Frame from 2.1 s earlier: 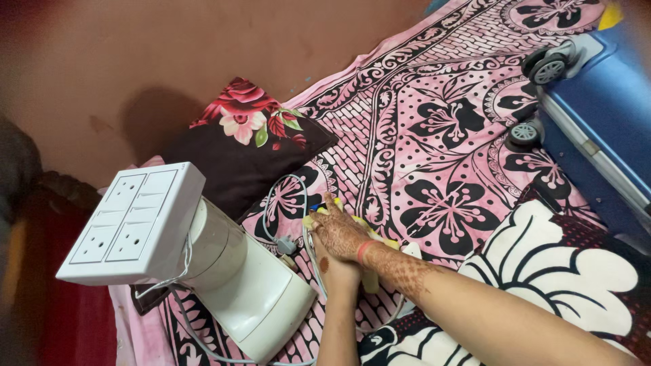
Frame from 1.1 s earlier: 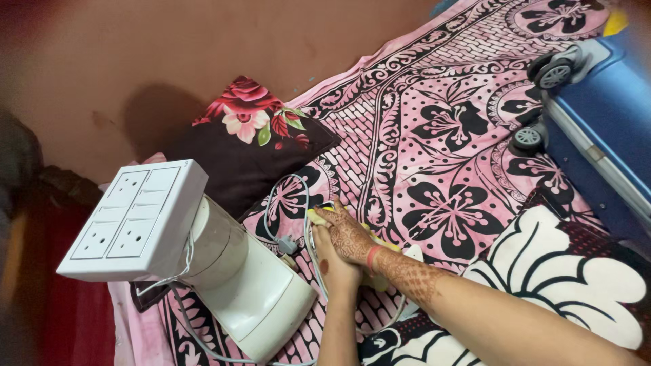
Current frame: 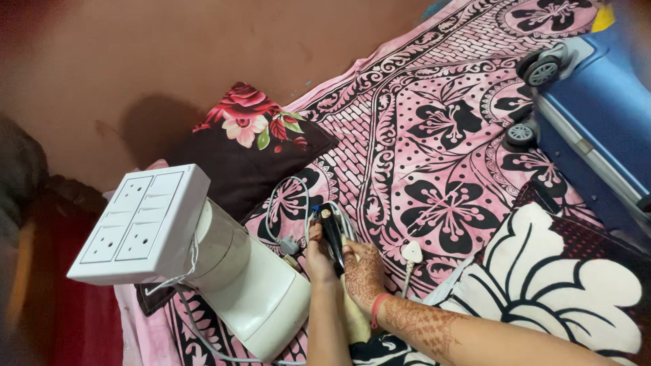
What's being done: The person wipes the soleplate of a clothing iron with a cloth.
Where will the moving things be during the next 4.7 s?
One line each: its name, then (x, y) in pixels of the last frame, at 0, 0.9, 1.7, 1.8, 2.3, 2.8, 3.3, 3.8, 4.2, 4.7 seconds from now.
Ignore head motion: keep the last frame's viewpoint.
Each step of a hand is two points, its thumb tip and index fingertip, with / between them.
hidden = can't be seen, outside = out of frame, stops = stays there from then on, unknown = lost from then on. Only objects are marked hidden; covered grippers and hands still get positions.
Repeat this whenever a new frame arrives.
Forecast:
yellow cloth: (355, 305) (368, 281) (376, 288) (374, 275) (375, 281) (368, 280) (369, 280) (363, 281) (353, 255) (372, 254)
black and blue clothing iron: (334, 242) (328, 230) (331, 229) (332, 234) (333, 234) (323, 227) (317, 216) (318, 228) (317, 233) (324, 222)
left hand: (320, 239)/(317, 224) (317, 231)/(321, 223) (316, 230)/(320, 223) (318, 227)/(324, 219) (318, 230)/(324, 222) (311, 234)/(321, 225) (314, 234)/(322, 221) (303, 230)/(317, 224) (297, 228)/(315, 216) (313, 223)/(328, 230)
right hand: (348, 248)/(345, 243) (331, 223)/(327, 217) (332, 232)/(333, 225) (327, 220)/(327, 212) (334, 234)/(334, 227) (317, 220)/(312, 203) (321, 229)/(310, 215) (310, 227)/(308, 208) (309, 208)/(304, 194) (318, 241)/(313, 224)

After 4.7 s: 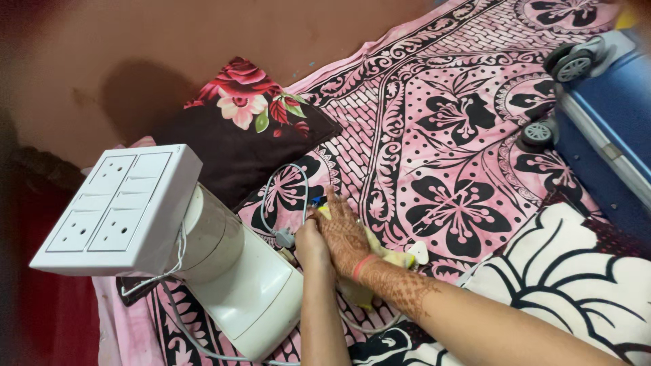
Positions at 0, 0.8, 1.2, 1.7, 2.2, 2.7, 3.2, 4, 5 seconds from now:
yellow cloth: (372, 250) (382, 263) (362, 237) (361, 275) (360, 264) (360, 274) (380, 278) (375, 288) (404, 208)
black and blue clothing iron: (321, 213) (325, 219) (312, 215) (318, 215) (316, 214) (316, 209) (333, 231) (332, 222) (360, 239)
left hand: (310, 214)/(325, 222) (307, 212)/(321, 214) (311, 211)/(324, 215) (317, 209)/(322, 207) (318, 209)/(316, 209) (324, 205)/(315, 209) (341, 221)/(315, 210) (341, 222)/(316, 212) (365, 217)/(367, 219)
right hand: (316, 234)/(310, 216) (318, 245)/(312, 225) (309, 214)/(307, 197) (316, 229)/(320, 198) (315, 218)/(325, 186) (318, 206)/(318, 185) (358, 225)/(354, 218) (352, 248)/(351, 226) (410, 149)/(415, 140)

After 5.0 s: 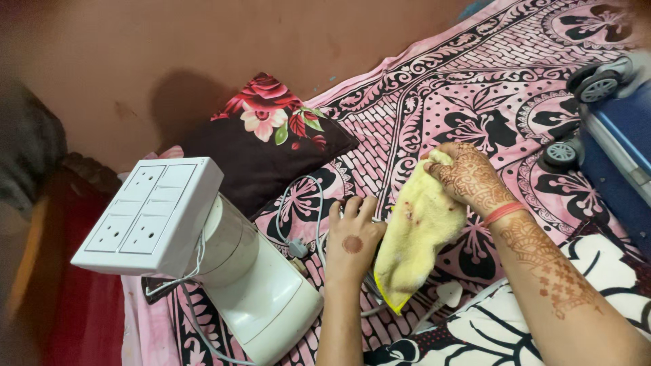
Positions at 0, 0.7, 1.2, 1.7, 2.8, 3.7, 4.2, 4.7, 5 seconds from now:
yellow cloth: (419, 226) (390, 254) (383, 261) (390, 269) (396, 287) (397, 277) (387, 257) (397, 280) (396, 287)
black and blue clothing iron: (372, 254) (362, 250) stops
left hand: (378, 233)/(381, 235) (367, 241)/(342, 234) (367, 244)/(348, 233) (365, 236)/(345, 230) (360, 237)/(342, 225) (362, 234)/(346, 228) (363, 236)/(339, 227) (361, 233)/(338, 225) (361, 231)/(339, 227)
right hand: (426, 167)/(432, 158) (376, 237)/(371, 227) (368, 228)/(371, 223) (374, 236)/(379, 231) (388, 262)/(389, 257) (383, 251)/(389, 254) (365, 226)/(364, 218) (378, 252)/(382, 249) (374, 250)/(381, 249)

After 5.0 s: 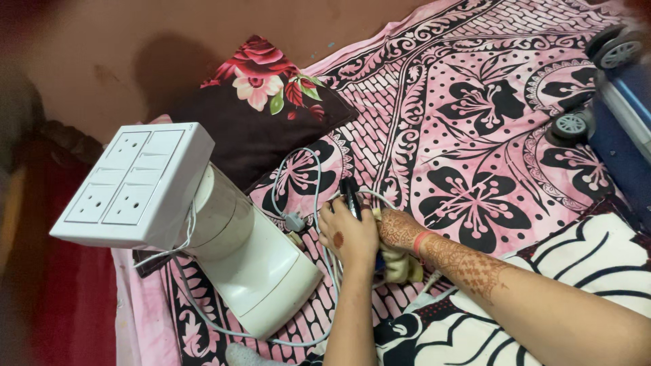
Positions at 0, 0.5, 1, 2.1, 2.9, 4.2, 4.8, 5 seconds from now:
yellow cloth: (397, 262) (388, 236) (385, 240) (344, 189) (363, 214) (348, 192) (354, 206) (366, 213)
black and blue clothing iron: (363, 224) (354, 214) (358, 232) (361, 244) (346, 244) stops
left hand: (364, 205)/(341, 201) (362, 202)/(339, 200) (337, 205)/(336, 202) (339, 216)/(340, 206) (306, 207)/(314, 201) (292, 205)/(300, 197) stops
right hand: (375, 226)/(382, 225) (362, 198)/(357, 189) (378, 209)/(375, 205) (336, 201)/(339, 169) (340, 231)/(333, 205) (328, 205)/(325, 193) (343, 231)/(337, 198) (343, 234)/(335, 202)

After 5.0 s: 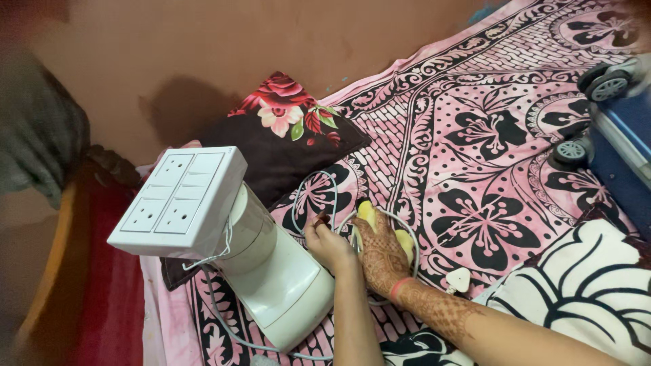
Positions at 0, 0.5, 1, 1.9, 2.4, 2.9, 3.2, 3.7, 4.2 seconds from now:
yellow cloth: (382, 230) (348, 193) (380, 232) (362, 211) (380, 230) (388, 238) (386, 230) (388, 226) (403, 261)
black and blue clothing iron: (372, 258) (372, 258) (372, 258) (374, 256) (379, 246) (380, 251) (376, 242) (384, 246) (383, 242)
left hand: (315, 221)/(324, 216) (322, 218)/(330, 213) (315, 220)/(322, 212) (351, 215)/(355, 204) (360, 219)/(364, 219) (360, 225)/(357, 236) (372, 228)/(355, 249) (379, 220)/(358, 231) (377, 221)/(355, 249)
right hand: (361, 249)/(353, 219) (342, 201)/(337, 195) (358, 253)/(352, 227) (364, 233)/(363, 200) (378, 217)/(371, 213) (393, 232)/(393, 231) (389, 233)/(393, 229) (394, 225)/(390, 218) (394, 242)/(399, 239)

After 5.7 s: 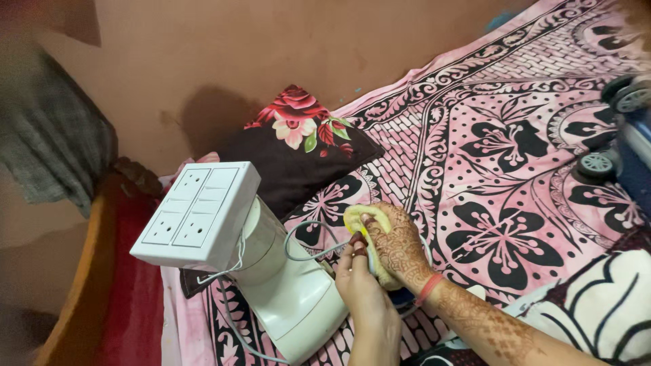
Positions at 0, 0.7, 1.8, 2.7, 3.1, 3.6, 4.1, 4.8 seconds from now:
yellow cloth: (370, 238) (360, 240) (386, 233) (364, 256) (362, 211) (370, 215) (348, 231) (368, 217)
grey plug with cord: (356, 244) (336, 237) (378, 241) (338, 242) (348, 238) (344, 239) (344, 247) (341, 222)
left hand: (356, 244)/(363, 234) (327, 232)/(335, 228) (363, 229)/(371, 236) (322, 229)/(334, 232) (330, 224)/(341, 229) (322, 221)/(333, 233) (318, 226)/(333, 219) (347, 206)/(342, 224)
right hand: (367, 217)/(369, 207) (347, 236)/(350, 221) (372, 192)/(361, 200) (342, 229)/(342, 229) (370, 196)/(367, 184) (374, 191)/(361, 192) (343, 218)/(330, 209) (357, 198)/(352, 202)

